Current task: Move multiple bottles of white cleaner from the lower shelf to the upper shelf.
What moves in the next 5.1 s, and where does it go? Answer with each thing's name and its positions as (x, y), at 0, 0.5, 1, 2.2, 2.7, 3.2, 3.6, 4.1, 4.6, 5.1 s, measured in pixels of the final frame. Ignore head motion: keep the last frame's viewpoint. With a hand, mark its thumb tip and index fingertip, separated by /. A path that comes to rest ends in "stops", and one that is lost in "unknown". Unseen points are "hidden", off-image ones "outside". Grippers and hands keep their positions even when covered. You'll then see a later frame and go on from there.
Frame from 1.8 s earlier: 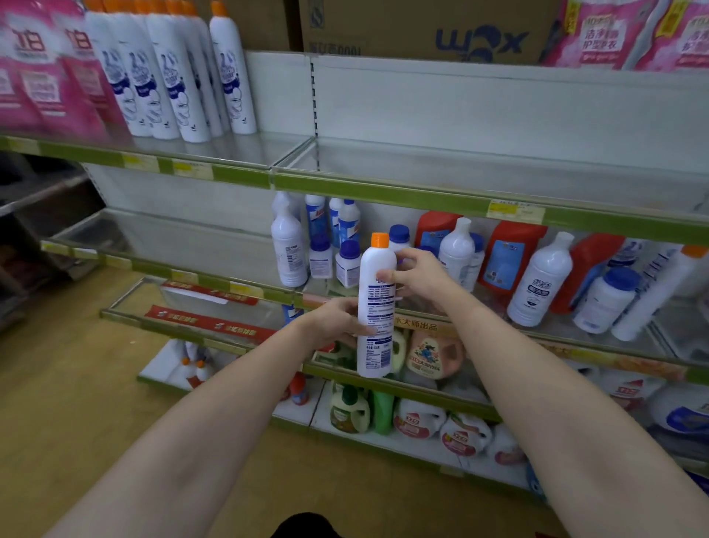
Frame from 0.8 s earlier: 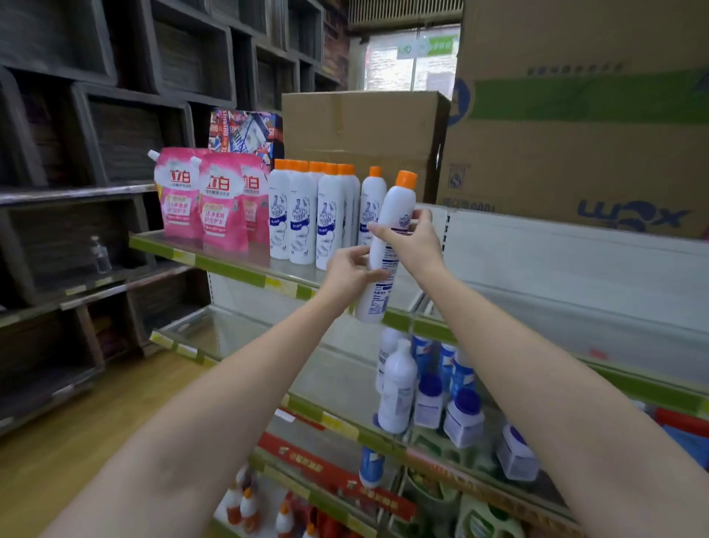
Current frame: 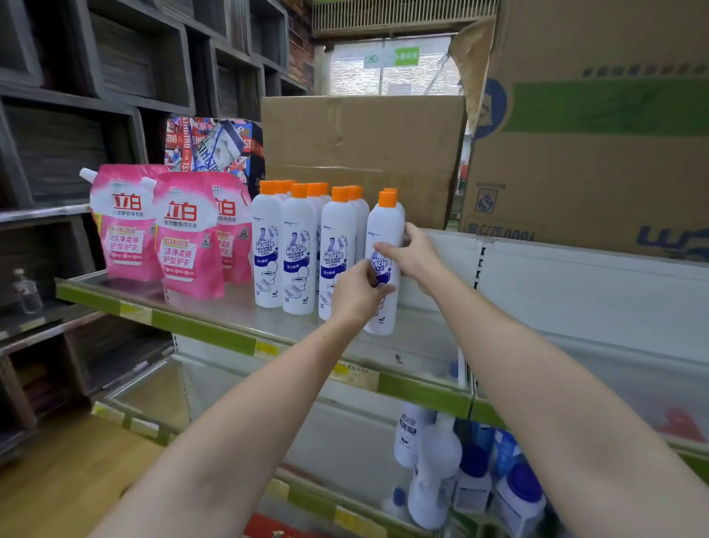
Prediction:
left hand: (392, 284)/(373, 284) (377, 272)/(378, 275) (404, 303)/(405, 303) outside outside outside outside outside outside outside
right hand: (373, 243)/(389, 231) (373, 238)/(396, 229) (425, 297)/(432, 292) outside outside outside outside outside outside outside

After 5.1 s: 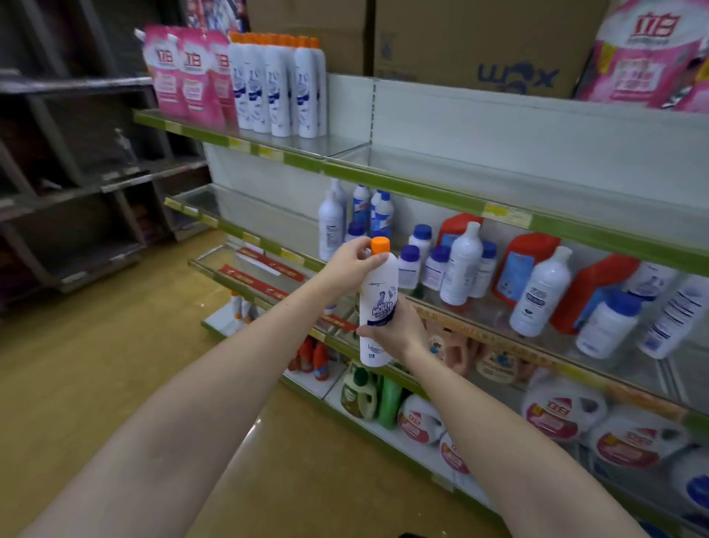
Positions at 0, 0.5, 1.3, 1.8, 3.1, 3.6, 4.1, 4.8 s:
white cleaner bottle with orange cap: (378, 302) (338, 218) (309, 96) (285, 81) (287, 86) (282, 84) (286, 84) hidden
left hand: (387, 253)/(384, 253) (343, 166)/(340, 165) (303, 26)/(307, 41) (284, 25)/(289, 20) (300, 74)/(296, 38) (284, 68)/(291, 49) (343, 121)/(342, 123) (518, 252)/(511, 254)
right hand: (354, 329)/(376, 302) (318, 246)/(342, 230) (295, 129)/(309, 115) (276, 107)/(296, 103) (289, 119)/(313, 116) (294, 126)/(309, 128) (354, 149)/(357, 147) (535, 280)/(534, 280)

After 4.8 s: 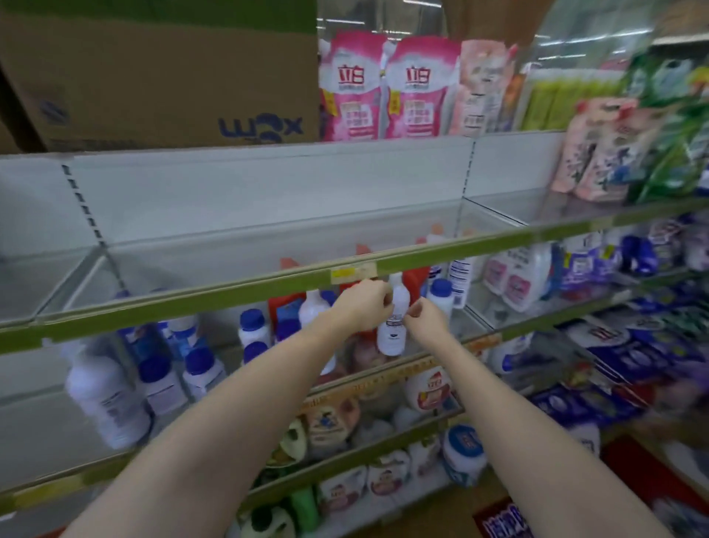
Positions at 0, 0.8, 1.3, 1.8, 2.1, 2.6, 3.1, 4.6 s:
white cleaner bottle with orange cap: (461, 275) (461, 275) (461, 275) (461, 275) (459, 273) (467, 286) (480, 313) outside
left hand: (386, 305)/(381, 310) (448, 293)/(449, 298) (466, 308)/(469, 311) (461, 309)/(463, 309) (460, 307)/(460, 306) (463, 316)/(465, 316) (453, 342)/(448, 340) (100, 491)/(95, 517)
right hand: (407, 319)/(408, 320) (477, 309)/(478, 307) (483, 292)/(481, 289) (468, 294)/(470, 286) (457, 286)/(465, 284) (472, 301)/(471, 293) (483, 337)/(479, 324) outside

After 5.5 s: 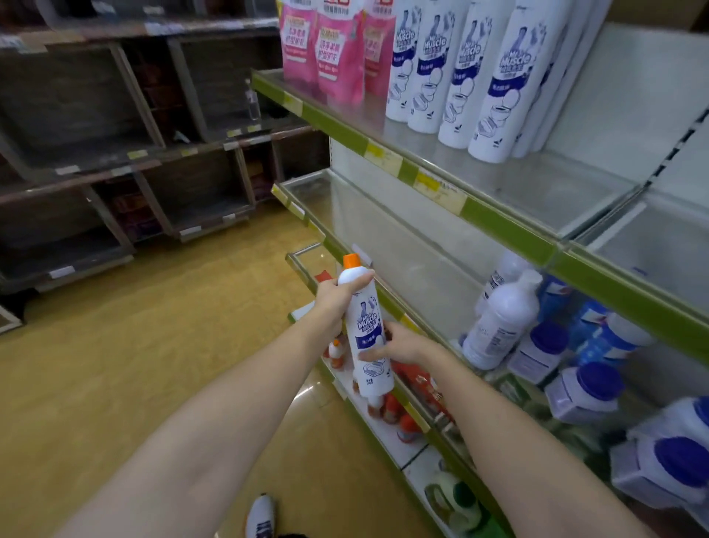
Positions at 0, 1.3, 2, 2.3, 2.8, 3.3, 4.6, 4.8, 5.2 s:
white cleaner bottle with orange cap: (366, 327) (358, 96) (459, 67) (459, 62) (419, 55) (415, 53) stops
left hand: (373, 276)/(359, 287) (350, 25)/(363, 31) outside outside outside outside (372, 33)/(373, 21) (366, 66)/(369, 65) (369, 116)/(369, 122)
right hand: (359, 359)/(360, 334) (324, 137)/(355, 133) (421, 101)/(451, 97) (419, 100)/(448, 100) (383, 90)/(411, 85) (371, 78)/(404, 84) (371, 104)/(385, 104) (367, 107)/(368, 104) (382, 138)/(383, 134)

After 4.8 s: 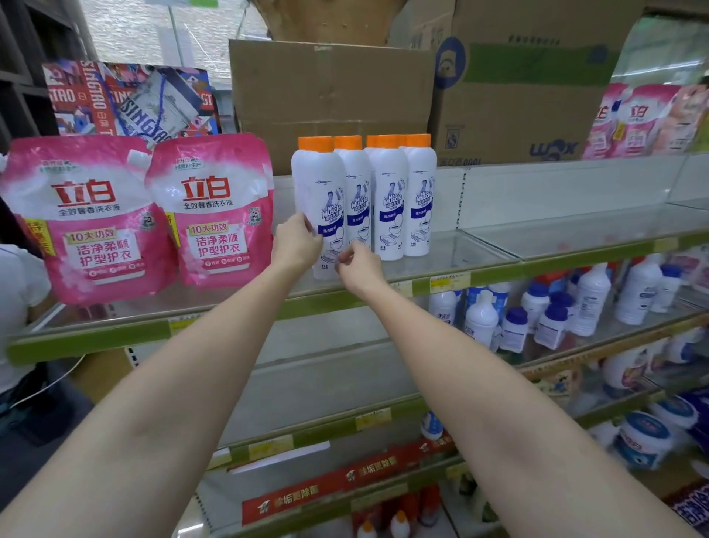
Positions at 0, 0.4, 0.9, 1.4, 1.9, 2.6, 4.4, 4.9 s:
left hand: (314, 234)/(311, 232) (365, 267)/(367, 272) (473, 324)/(472, 332) (596, 349)/(588, 350) (652, 332)/(647, 335) (685, 311)/(687, 314) (650, 268)/(629, 267) (648, 270)/(633, 268)
right hand: (340, 264)/(341, 261) (394, 274)/(390, 272) (518, 340)/(512, 339) (627, 360)/(626, 359) (694, 353)/(692, 353) outside (663, 275)/(647, 269) (658, 275)/(640, 264)

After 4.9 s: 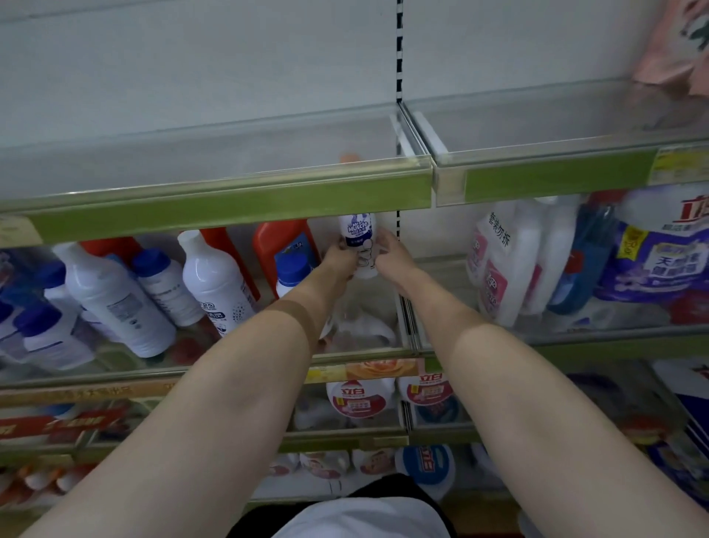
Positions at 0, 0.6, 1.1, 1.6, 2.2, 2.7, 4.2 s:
white cleaner bottle with orange cap: (357, 220) (380, 263) (385, 283) (337, 345) (143, 508) outside outside
left hand: (358, 253)/(352, 243) (346, 270)/(363, 269) (362, 291)/(377, 280) (304, 355)/(325, 316) (140, 470)/(175, 450) (39, 522)/(65, 528) outside
right hand: (380, 264)/(377, 235) (370, 293)/(383, 262) (381, 318)/(377, 297) (329, 384)/(341, 366) outside/(158, 498) outside outside

